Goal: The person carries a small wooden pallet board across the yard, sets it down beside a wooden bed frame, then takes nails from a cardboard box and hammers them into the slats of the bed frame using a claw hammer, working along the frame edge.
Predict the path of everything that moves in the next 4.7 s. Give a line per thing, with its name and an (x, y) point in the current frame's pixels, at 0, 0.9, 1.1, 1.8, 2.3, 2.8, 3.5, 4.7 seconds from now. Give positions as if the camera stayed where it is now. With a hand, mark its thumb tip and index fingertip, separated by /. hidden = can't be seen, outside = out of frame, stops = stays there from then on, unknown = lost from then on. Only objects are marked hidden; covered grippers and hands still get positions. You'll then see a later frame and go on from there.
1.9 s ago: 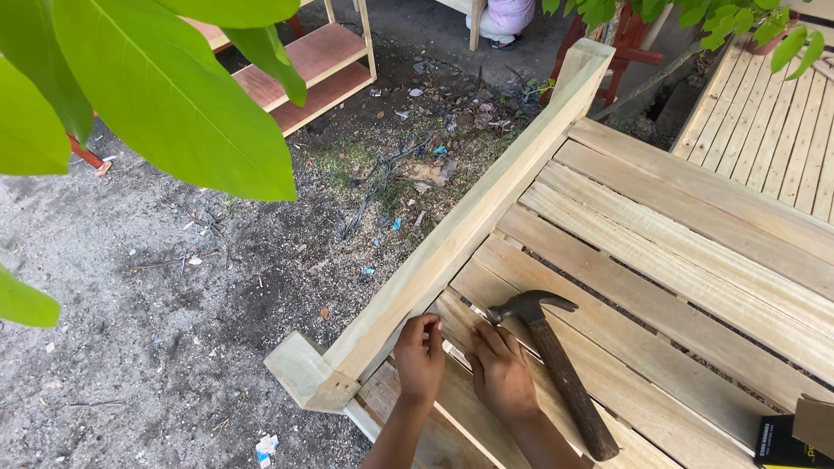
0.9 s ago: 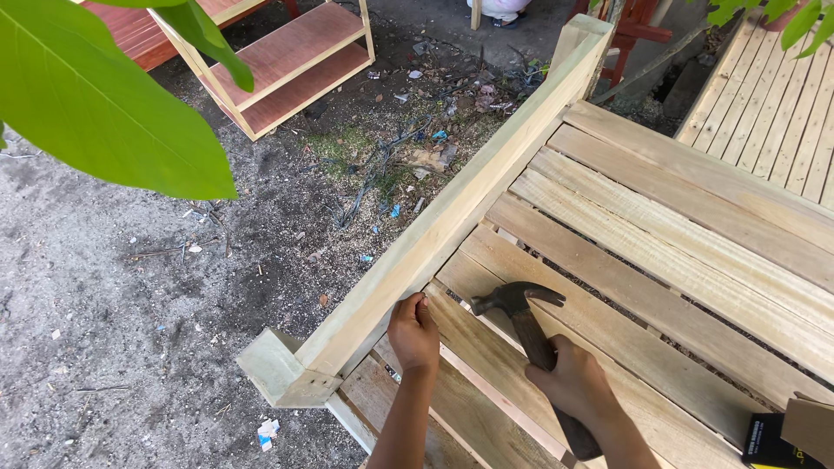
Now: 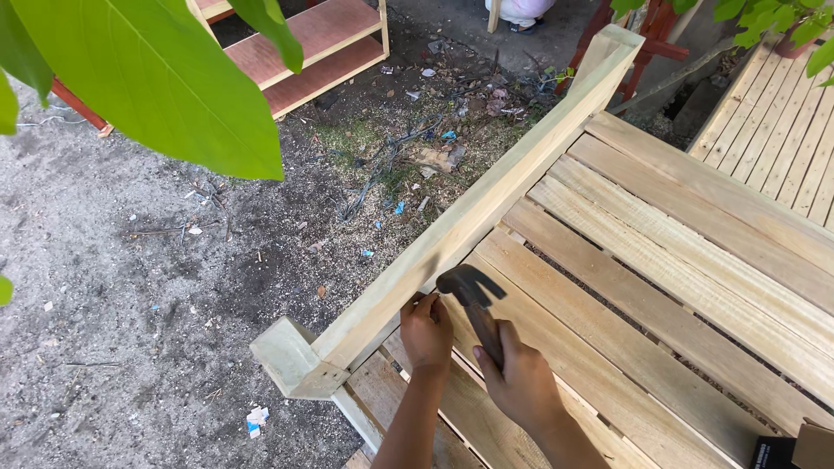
claw hammer: (485, 328) (508, 333) (515, 320) (485, 324) (576, 367) outside outside outside
left hand: (437, 300)/(437, 296) (449, 340)/(447, 322) (452, 344)/(448, 320) (454, 344)/(449, 318) (477, 337)/(478, 316) outside outside/(790, 468) outside/(802, 466)
right hand: (478, 348)/(495, 336) (496, 348)/(514, 334) (502, 333)/(518, 334) (473, 338)/(491, 337) (556, 375)/(572, 385) outside outside outside

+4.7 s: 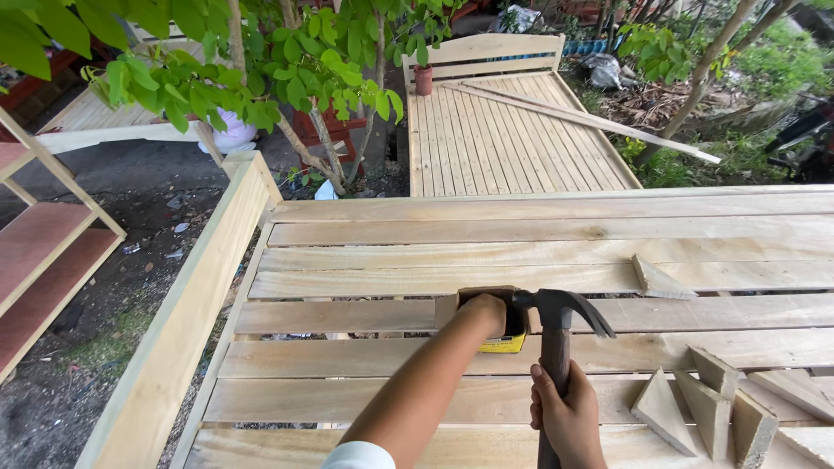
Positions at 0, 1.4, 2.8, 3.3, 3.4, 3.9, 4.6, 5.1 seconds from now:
claw hammer: (555, 354) (454, 395) (436, 418) (442, 408) (447, 400) (438, 411) (574, 341) (563, 353)
left hand: (511, 330)/(509, 326) (398, 386)/(394, 381) (403, 394)/(398, 391) (389, 394)/(389, 389) (387, 392)/(384, 389) (384, 390)/(382, 389) (514, 315)/(522, 310) (513, 326)/(513, 317)
right hand: (534, 366)/(537, 373) (437, 408)/(453, 413) (433, 437)/(449, 429) (440, 431)/(454, 420) (443, 429)/(460, 423) (438, 433)/(455, 424) (554, 354)/(559, 368) (544, 361)/(546, 376)

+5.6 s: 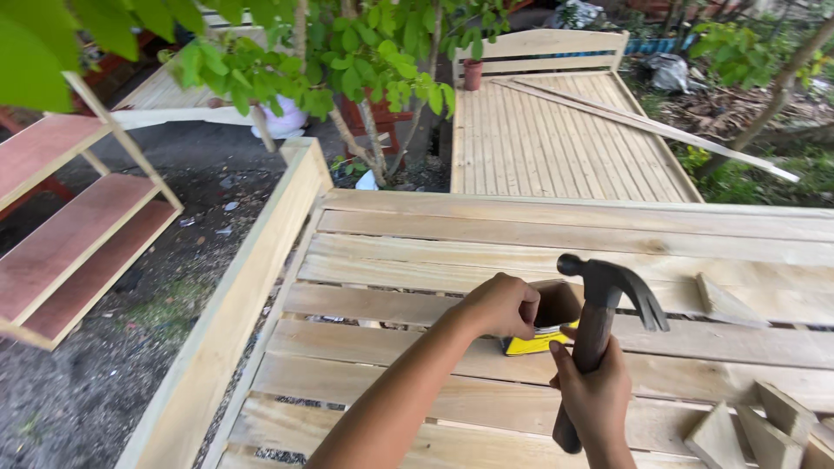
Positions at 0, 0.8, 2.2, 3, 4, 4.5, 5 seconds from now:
claw hammer: (592, 339) (338, 357) (344, 290) stops
wooden bed slat: (502, 403) (502, 403) (502, 403) (369, 371) (384, 374) stops
left hand: (525, 337)/(520, 324) (289, 371)/(286, 369) (289, 387)/(286, 382) (284, 391)/(279, 390) (284, 391)/(279, 392) (299, 397)/(297, 387) (294, 396)/(291, 385)
right hand: (556, 344)/(572, 340) (336, 370)/(348, 363) (346, 318)/(367, 307) (315, 385)/(320, 345) (311, 370)/(336, 353) (308, 370)/(337, 358) (307, 373)/(335, 361)

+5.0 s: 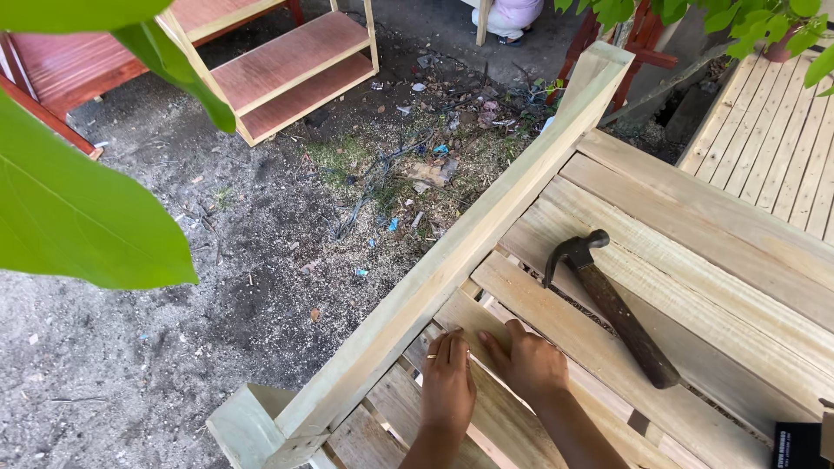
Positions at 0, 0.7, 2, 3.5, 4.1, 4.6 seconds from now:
claw hammer: (614, 307) (614, 307) (614, 307) (614, 307) (608, 299) (527, 336)
wooden bed slat: (573, 401) (580, 410) stops
left hand: (461, 354)/(463, 341) (461, 357)/(461, 335) (443, 307)/(441, 307) (463, 306)/(460, 306) (449, 311)/(447, 310) (450, 313)/(450, 310)
right hand: (482, 338)/(510, 340) (481, 334)/(509, 338) (591, 322)/(627, 296) (593, 318)/(630, 296) (591, 318)/(629, 299) (528, 359)/(533, 377)

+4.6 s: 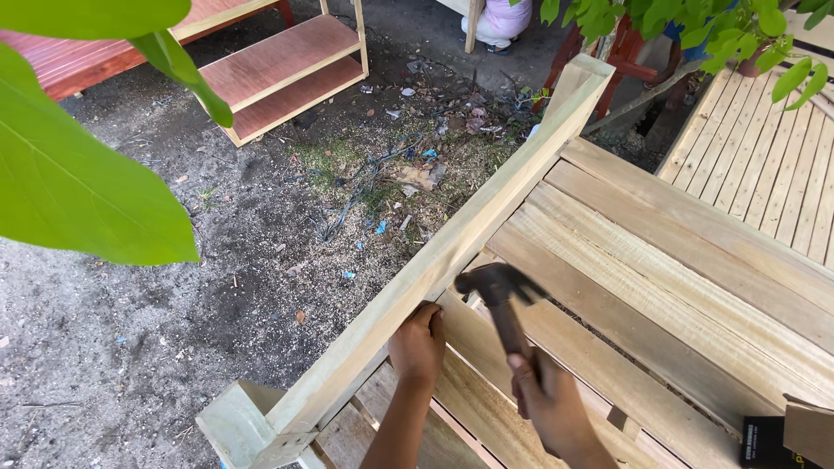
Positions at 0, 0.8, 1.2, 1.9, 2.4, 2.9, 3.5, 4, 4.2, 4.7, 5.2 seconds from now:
claw hammer: (512, 335) (495, 348) (482, 346) (719, 456) outside outside outside outside outside outside outside
left hand: (438, 314)/(438, 311) (424, 327)/(420, 296) (426, 330)/(422, 296) (444, 313)/(444, 290) outside outside outside outside (700, 420)/(708, 417) (598, 380)/(594, 372) (636, 406)/(629, 399)
right hand: (513, 359)/(517, 376) (495, 369)/(504, 369) (488, 366)/(501, 374) (664, 460)/(671, 461) outside outside outside outside outside outside outside

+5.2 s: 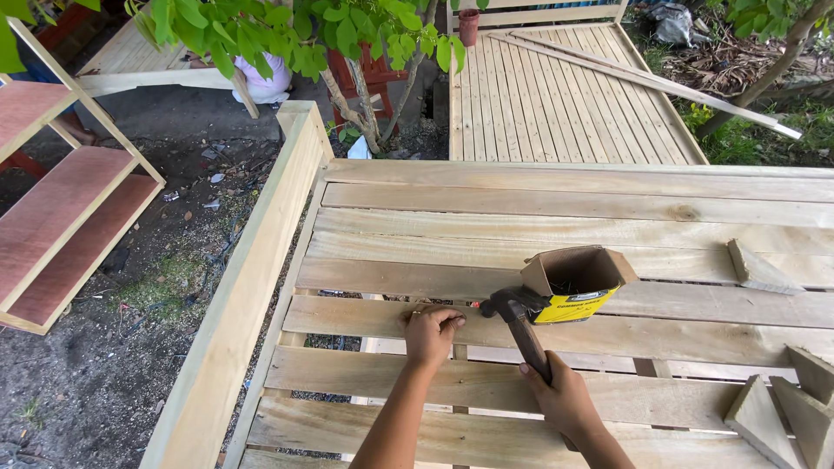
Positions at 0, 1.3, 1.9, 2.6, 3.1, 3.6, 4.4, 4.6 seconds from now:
claw hammer: (529, 345) (512, 343) (513, 328) (521, 333) (622, 307) (617, 326) (605, 311) (511, 308)
left hand: (464, 319)/(459, 318) (461, 322)/(461, 323) (438, 316)/(440, 297) (435, 318)/(442, 301) (558, 269)/(571, 260) (566, 292)/(566, 285) (516, 262)/(513, 263) (423, 297)/(421, 292)
right hand: (523, 365)/(536, 370) (506, 359)/(520, 364) (506, 351)/(515, 356) (516, 352)/(523, 362) (610, 316)/(603, 336) (608, 335)/(595, 347) (594, 317)/(582, 328) (501, 320)/(502, 332)

